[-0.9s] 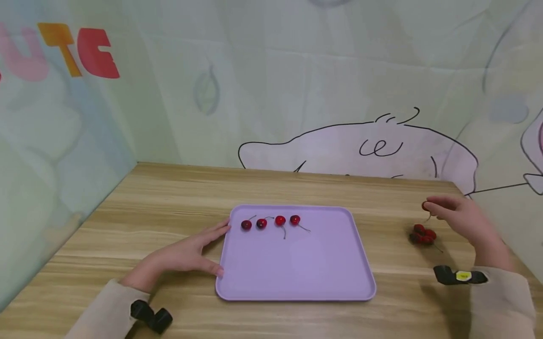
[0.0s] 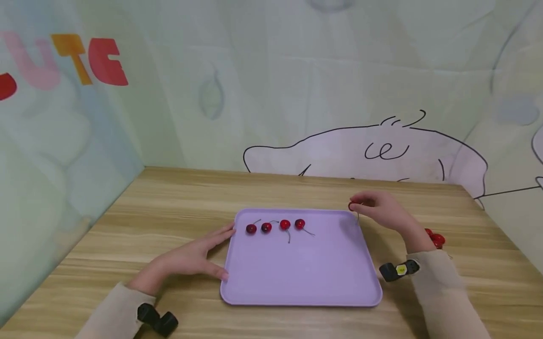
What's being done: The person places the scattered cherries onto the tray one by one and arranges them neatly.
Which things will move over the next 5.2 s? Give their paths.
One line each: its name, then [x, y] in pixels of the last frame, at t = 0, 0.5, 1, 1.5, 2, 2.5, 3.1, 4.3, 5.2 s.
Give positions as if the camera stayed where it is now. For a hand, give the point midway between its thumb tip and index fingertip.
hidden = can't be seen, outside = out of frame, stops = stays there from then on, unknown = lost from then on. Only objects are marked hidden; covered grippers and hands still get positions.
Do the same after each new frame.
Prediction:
red cherry with stem: [353, 206] [330, 210] [322, 220] [321, 224] stops
right hand: [339, 204] [317, 209] [307, 218] [307, 222] [307, 223] [316, 215] [370, 189] [413, 207] [412, 228]

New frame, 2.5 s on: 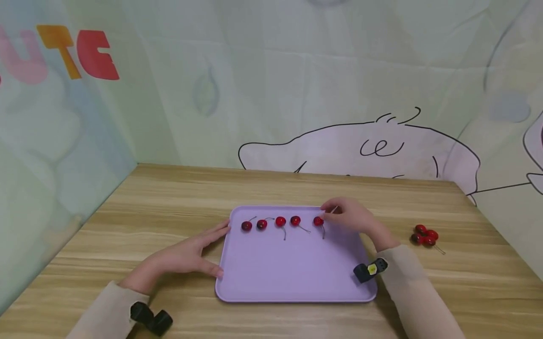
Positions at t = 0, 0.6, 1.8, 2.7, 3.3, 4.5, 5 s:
red cherry with stem: [420, 230] [420, 230] [420, 230] [420, 228] [419, 226] [404, 198] [386, 198]
right hand: [311, 213] [365, 186] [408, 204] [406, 224] [405, 223] [388, 195] [369, 196]

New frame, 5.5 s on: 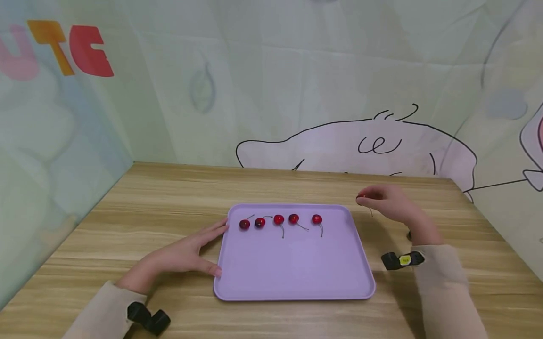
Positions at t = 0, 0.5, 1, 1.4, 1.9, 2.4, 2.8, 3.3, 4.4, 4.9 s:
red cherry with stem: [361, 200] [344, 205] [337, 213] [333, 219] stops
right hand: [346, 199] [330, 205] [323, 211] [321, 215] [320, 216] [323, 213] [352, 196] [401, 189] [414, 224] [412, 227]

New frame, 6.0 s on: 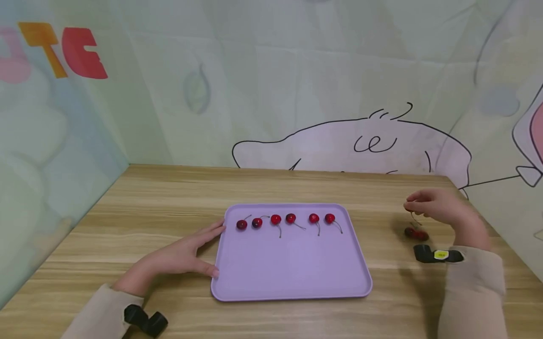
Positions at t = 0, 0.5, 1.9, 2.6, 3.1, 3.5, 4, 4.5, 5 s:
red cherry with stem: [409, 206] [377, 201] [275, 213] [250, 238] [247, 248] [246, 254] stops
right hand: [392, 203] [360, 199] [260, 216] [235, 241] [233, 249] [231, 256] [231, 256] [231, 253] [271, 220]

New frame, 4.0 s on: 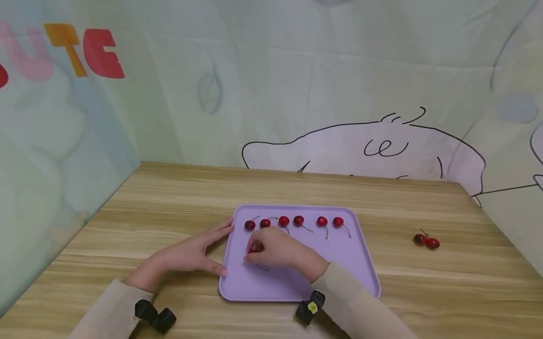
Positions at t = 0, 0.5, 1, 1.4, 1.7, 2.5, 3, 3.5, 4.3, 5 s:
dark red cherry with stem: [420, 239] [420, 239] [420, 239] [420, 239] [420, 239] [420, 239] [420, 239] [420, 238] [420, 232] [410, 214]
right hand: [238, 255] [239, 252] [279, 221] [331, 201] [365, 190] [413, 214] [408, 229] [406, 235] [405, 232] [391, 212]

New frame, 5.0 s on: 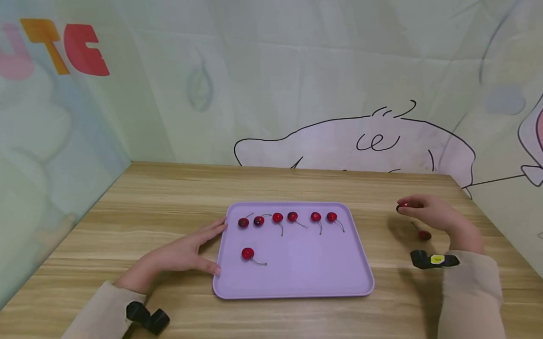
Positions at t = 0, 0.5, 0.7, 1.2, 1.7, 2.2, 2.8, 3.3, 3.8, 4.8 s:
dark red cherry with stem: [402, 208] [368, 201] [354, 203] [313, 219] [280, 232] [267, 244] stops
right hand: [383, 206] [352, 201] [339, 203] [300, 219] [266, 234] [254, 245] [254, 249] [254, 248] [257, 242] [350, 194]

